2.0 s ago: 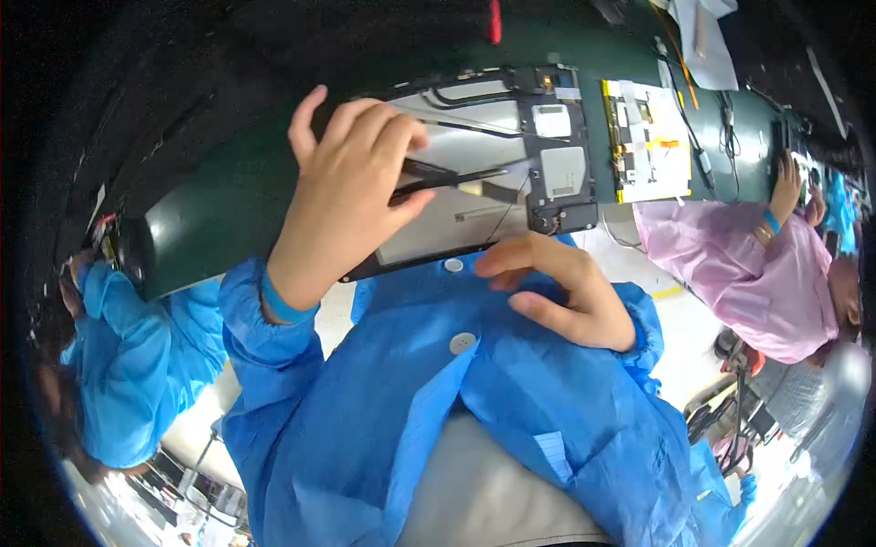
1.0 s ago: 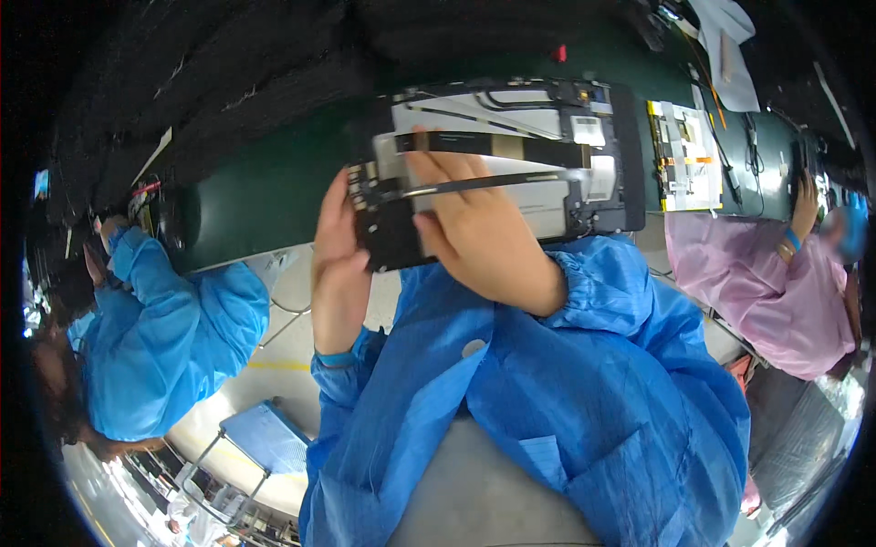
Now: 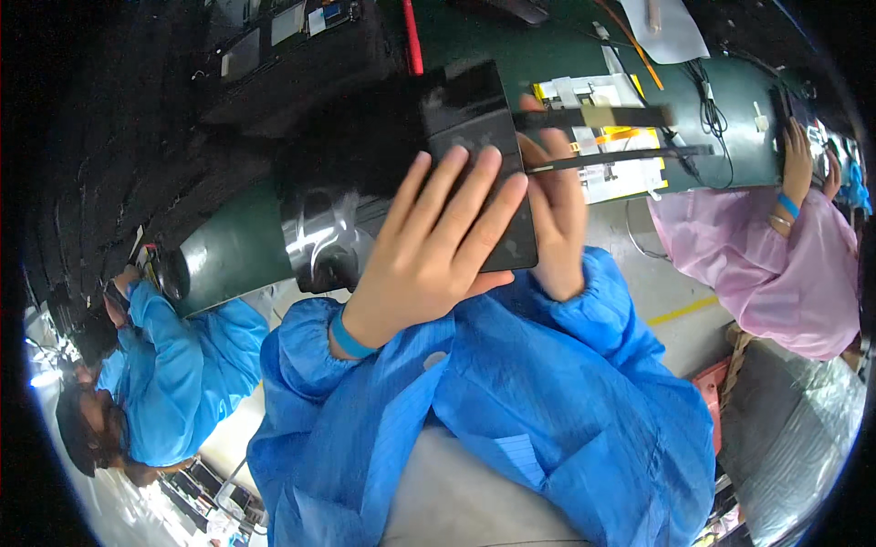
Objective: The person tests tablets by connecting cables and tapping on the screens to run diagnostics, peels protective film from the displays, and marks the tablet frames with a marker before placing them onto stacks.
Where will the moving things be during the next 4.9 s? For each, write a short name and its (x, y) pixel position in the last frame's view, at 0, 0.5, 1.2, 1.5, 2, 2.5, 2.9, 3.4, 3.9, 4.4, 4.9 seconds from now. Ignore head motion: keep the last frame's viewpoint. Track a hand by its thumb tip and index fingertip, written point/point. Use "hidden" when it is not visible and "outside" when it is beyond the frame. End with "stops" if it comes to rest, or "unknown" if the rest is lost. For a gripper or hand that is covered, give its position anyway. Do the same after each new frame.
tablet display panel with ribbon cables: (404, 185) (424, 183) (432, 183) stops
clear protective film: (397, 185) (384, 210) (385, 234) stops
left hand: (522, 280)/(508, 172) (502, 269)/(539, 211) (539, 126)/(526, 125) (548, 128)/(532, 119) (580, 134)/(565, 137) (609, 119)/(594, 121) (642, 114)/(631, 116) (661, 121)/(651, 120) (670, 126)/(666, 126) (648, 116)/(641, 113) (593, 116)/(574, 118)
right hand: (515, 181)/(537, 116) (590, 162)/(608, 115) (632, 153)/(643, 120) (632, 151)/(641, 119) (597, 149)/(604, 141) (675, 125)/(667, 118) (695, 128)/(687, 120) (717, 128)/(712, 121) (725, 138)/(722, 130) (701, 129)/(705, 121) (664, 127)/(670, 122)

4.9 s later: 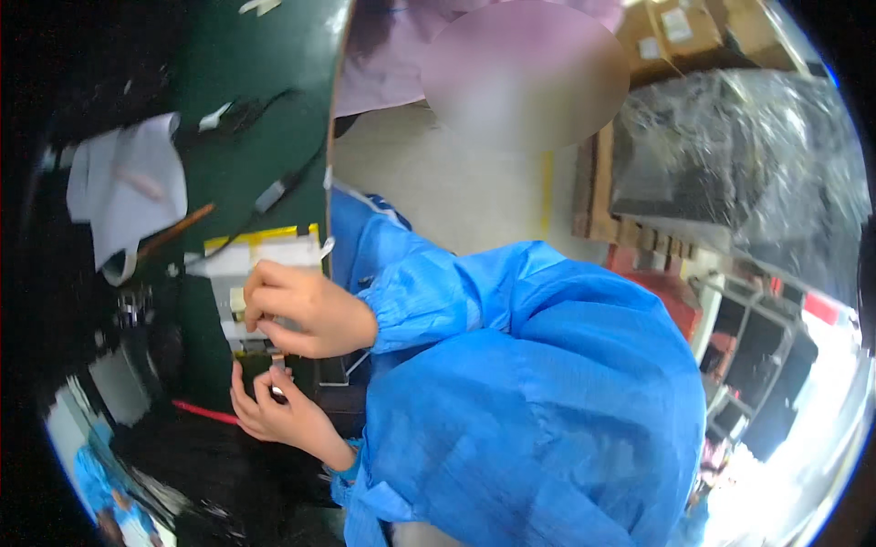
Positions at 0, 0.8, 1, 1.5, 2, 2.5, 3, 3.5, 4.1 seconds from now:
left hand: (274, 366)/(279, 380) (310, 441)/(310, 444) (307, 433)/(312, 442) (293, 440)/(298, 448) (335, 446)/(320, 454) (357, 447)/(344, 457) (328, 457)/(317, 466) (313, 433)/(304, 439) (320, 430)/(314, 438)
right hand: (269, 329)/(262, 327) (295, 398)/(272, 403) (293, 393)/(273, 400) (314, 411)/(297, 426) (326, 388)/(284, 389) (365, 379)/(356, 363) (316, 451)/(293, 444) (318, 396)/(303, 401) (346, 409)/(315, 425)

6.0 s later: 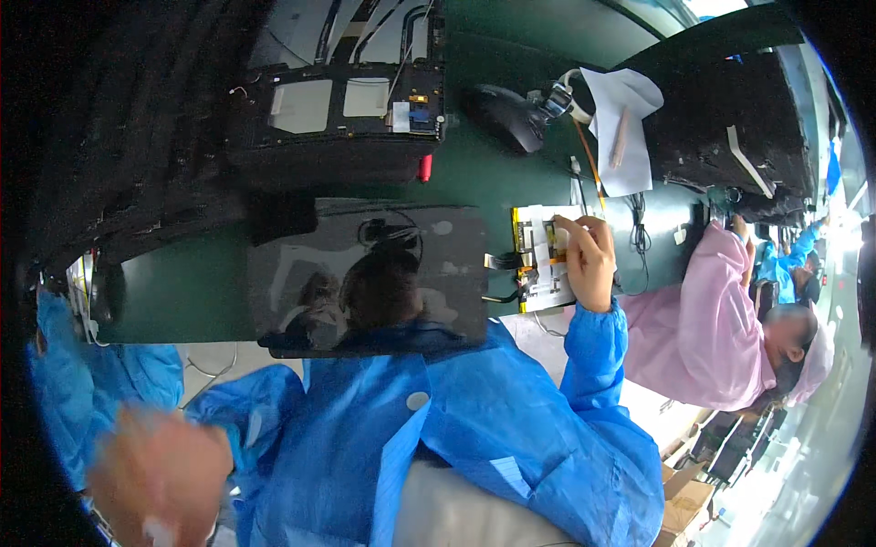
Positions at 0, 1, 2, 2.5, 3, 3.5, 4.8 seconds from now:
clear protective film: (372, 275) (372, 275) (377, 276) (384, 271) (372, 289) (359, 308) (355, 357)
left hand: (169, 374)/(139, 369) (407, 341)/(394, 302) (294, 322)/(261, 261) (274, 208)/(277, 197) (239, 243)/(237, 213) (236, 258)/(241, 222) (243, 259)/(251, 232)
right hand: (584, 251)/(572, 224) (523, 315)/(524, 299) (475, 302)/(466, 280) (482, 301)/(477, 282) (473, 300)/(469, 295) (462, 305)/(458, 301) (449, 380)/(423, 365)

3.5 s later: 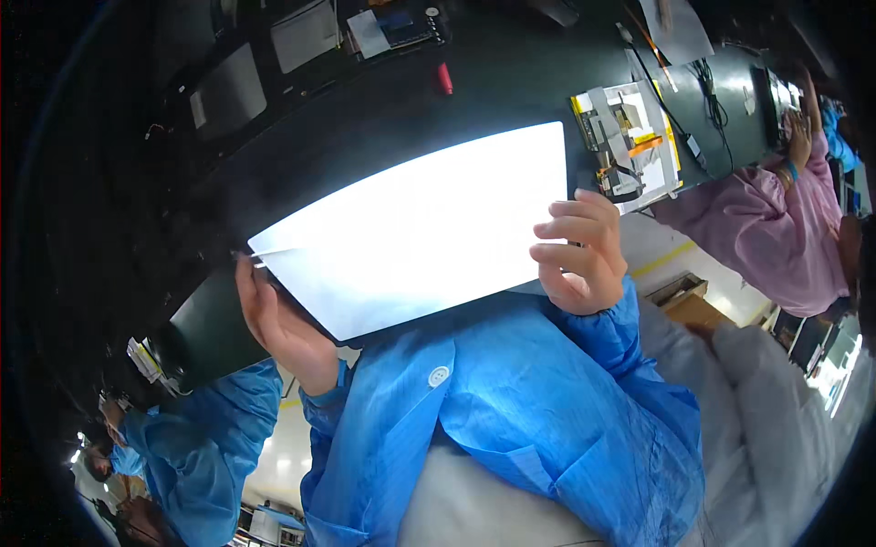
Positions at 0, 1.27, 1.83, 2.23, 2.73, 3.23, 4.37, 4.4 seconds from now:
tablet display panel with ribbon cables: (424, 230) (410, 216) (414, 237) (410, 223) (410, 213) (409, 214) (414, 221) (416, 222)
clear protective film: (418, 273) (435, 340) (439, 289) (388, 346) (416, 317) (429, 323) (397, 346) (396, 346)
left hand: (263, 292)/(250, 249) (270, 290)/(265, 254) (259, 303)/(274, 272) (255, 273)/(251, 249) (232, 280)/(252, 241) (231, 286)/(250, 253) (243, 305)/(241, 270) (241, 308)/(242, 272)
right hand: (535, 241)/(531, 245) (544, 341)/(513, 341) (586, 259)/(595, 224) (479, 381)/(472, 370) (495, 350)/(482, 336) (506, 358)/(497, 342) (493, 377)/(504, 374) (494, 376)/(505, 373)

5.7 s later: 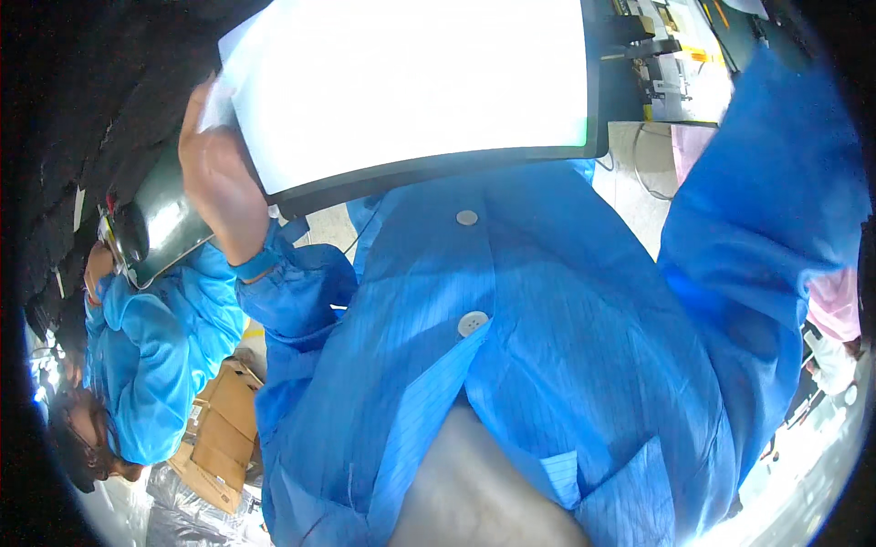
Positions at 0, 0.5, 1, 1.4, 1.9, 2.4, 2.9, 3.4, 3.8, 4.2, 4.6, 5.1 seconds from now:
tablet display panel with ribbon cables: (411, 75) (418, 84) (425, 88) (425, 95) (425, 99) (422, 96) (442, 96) (440, 81) (423, 88) (418, 76) (419, 83) (384, 87)
clear protective film: (390, 103) (398, 137) (415, 241) (417, 278) (415, 271) (428, 272) (403, 213) (334, 130) (315, 130) (289, 137) (272, 116) (255, 109)
left hand: (221, 115)/(232, 84) (197, 126)/(223, 80) (215, 137)/(244, 70) (195, 162)/(198, 170) (204, 142)/(216, 144) (199, 144)/(240, 93) (246, 129)/(231, 84) (258, 127)/(194, 56) (276, 158)/(214, 64) (217, 182)/(215, 76) (223, 195)/(200, 98) (187, 187)/(166, 105)

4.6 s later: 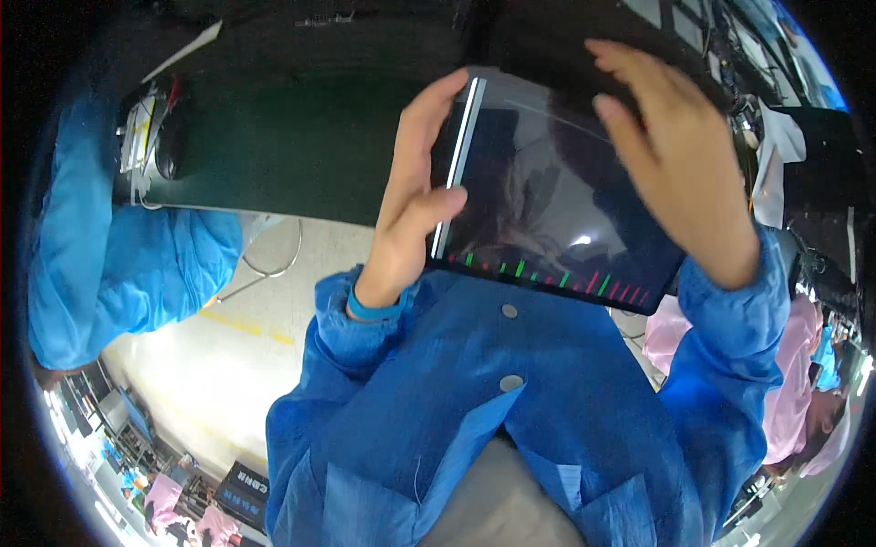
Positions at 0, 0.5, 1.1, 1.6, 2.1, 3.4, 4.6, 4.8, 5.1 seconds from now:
tablet display panel with ribbon cables: (561, 191) (539, 179) (571, 203) stops
clear protective film: (568, 185) (530, 154) (604, 316) (595, 313) (620, 311) (525, 199) (626, 198) (644, 198) (664, 208)
white USB cable: hidden hidden hidden hidden hidden hidden (746, 305) (742, 293) (731, 283)
left hand: (467, 202)/(463, 79) (433, 160)/(419, 44) (332, 52)/(391, 29) (587, 353)/(598, 333) (589, 357)/(594, 356) (404, 123)/(409, 81) (632, 257)/(630, 209) (651, 269)/(674, 243) (694, 209)/(724, 172)
right hand: (614, 100)/(599, 51) (482, 34)/(480, 27) (779, 325)/(771, 294) (690, 376)/(677, 353) (735, 208)/(733, 194) (672, 364)/(654, 340) (735, 300)/(702, 270) (725, 285)/(702, 252) (715, 275)/(707, 237)

